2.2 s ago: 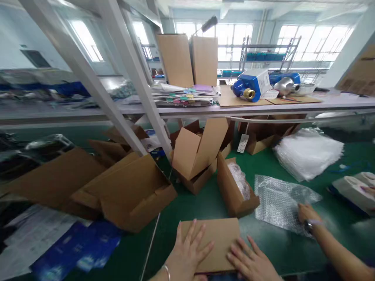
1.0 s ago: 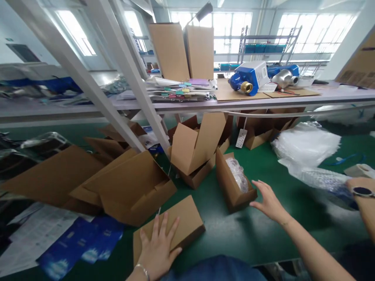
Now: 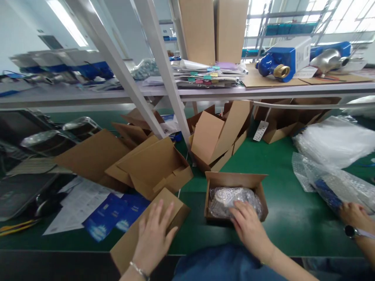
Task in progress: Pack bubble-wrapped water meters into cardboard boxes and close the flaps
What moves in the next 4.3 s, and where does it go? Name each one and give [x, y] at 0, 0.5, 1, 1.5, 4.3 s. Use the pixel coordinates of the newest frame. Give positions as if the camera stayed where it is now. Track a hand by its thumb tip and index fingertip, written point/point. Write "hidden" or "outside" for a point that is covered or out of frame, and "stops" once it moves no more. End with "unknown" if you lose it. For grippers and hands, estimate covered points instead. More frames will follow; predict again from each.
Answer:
cardboard meter box: [236, 200] [236, 192] [234, 197] [228, 209] [232, 228]
left hand: [173, 226]/[173, 205] [223, 196]/[226, 187] [223, 209]/[223, 192] [212, 211]/[214, 200] [213, 217]/[215, 204]
right hand: [234, 219]/[228, 209] [245, 206]/[243, 190] [242, 211]/[241, 193] [236, 220]/[234, 207] [297, 199]/[277, 189]

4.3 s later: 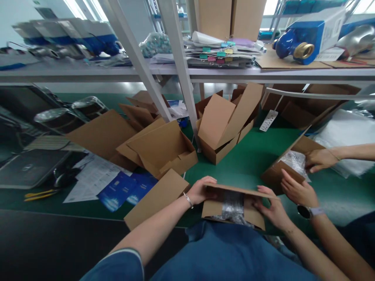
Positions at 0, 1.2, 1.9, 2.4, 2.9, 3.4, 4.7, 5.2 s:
cardboard meter box: [157, 199] [157, 199] [159, 209] [159, 199] [158, 188] stops
cardboard meter box: [234, 206] [236, 204] [211, 207] [185, 196] [192, 191] stops
cardboard meter box: [291, 165] [291, 165] [291, 165] [291, 165] [260, 167] [252, 198] [241, 198] [244, 200]
left hand: [217, 197]/[218, 186] [231, 231]/[236, 195] [146, 224]/[130, 221] unknown
right hand: [298, 186]/[279, 176] [242, 226]/[238, 202] [228, 197]/[233, 190] [197, 182]/[204, 172] [291, 184]/[286, 181] [240, 215]/[233, 211] [266, 205]/[267, 190] [262, 206]/[266, 190]

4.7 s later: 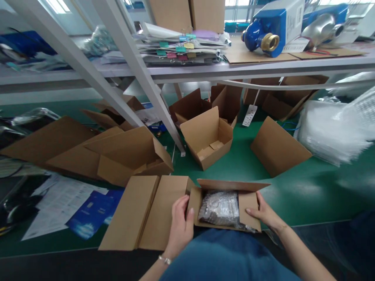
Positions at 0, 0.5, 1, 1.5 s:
cardboard meter box: [226, 206] [230, 206] [231, 220] [231, 213]
left hand: [194, 211]/[191, 198] [217, 204]/[207, 185] [200, 212]/[215, 202] [217, 238]/[226, 197]
right hand: [252, 208]/[253, 191] [248, 210]/[251, 191] [266, 211]/[246, 207] [251, 233]/[234, 203]

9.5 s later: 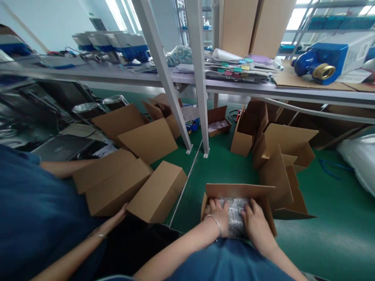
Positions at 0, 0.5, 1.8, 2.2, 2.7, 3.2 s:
cardboard meter box: [237, 212] [239, 210] [238, 221] stops
left hand: [230, 236]/[228, 202] [229, 220]/[221, 203] [216, 225]/[232, 208] [226, 241]/[241, 205] [231, 246]/[241, 211] [235, 240]/[237, 207]
right hand: [245, 211]/[246, 205] [271, 221]/[266, 210] [263, 234]/[248, 216] [257, 241]/[238, 209] [247, 242]/[238, 218] [245, 228]/[252, 208]

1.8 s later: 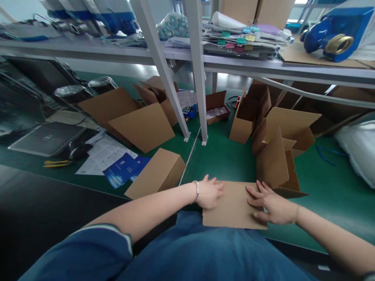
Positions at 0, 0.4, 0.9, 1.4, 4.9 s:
empty open cardboard box: [248, 116] [248, 116] [248, 116] [248, 116] [298, 111]
empty open cardboard box: [285, 131] [285, 131] [285, 131] [285, 131] [337, 121]
left hand: [213, 209]/[229, 194] [223, 223]/[238, 190] [228, 227]/[238, 196] [231, 222]/[234, 192] [285, 131]/[286, 136]
right hand: [258, 216]/[245, 200] [252, 222]/[235, 194] [243, 223]/[235, 202] [241, 211]/[248, 192] [332, 138]/[327, 131]

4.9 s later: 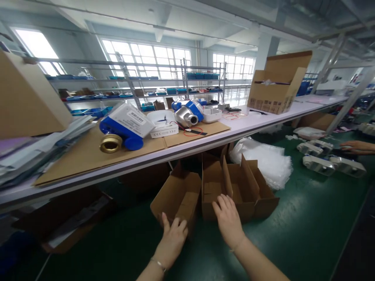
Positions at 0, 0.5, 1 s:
right hand: [222, 209]/[215, 203] outside outside

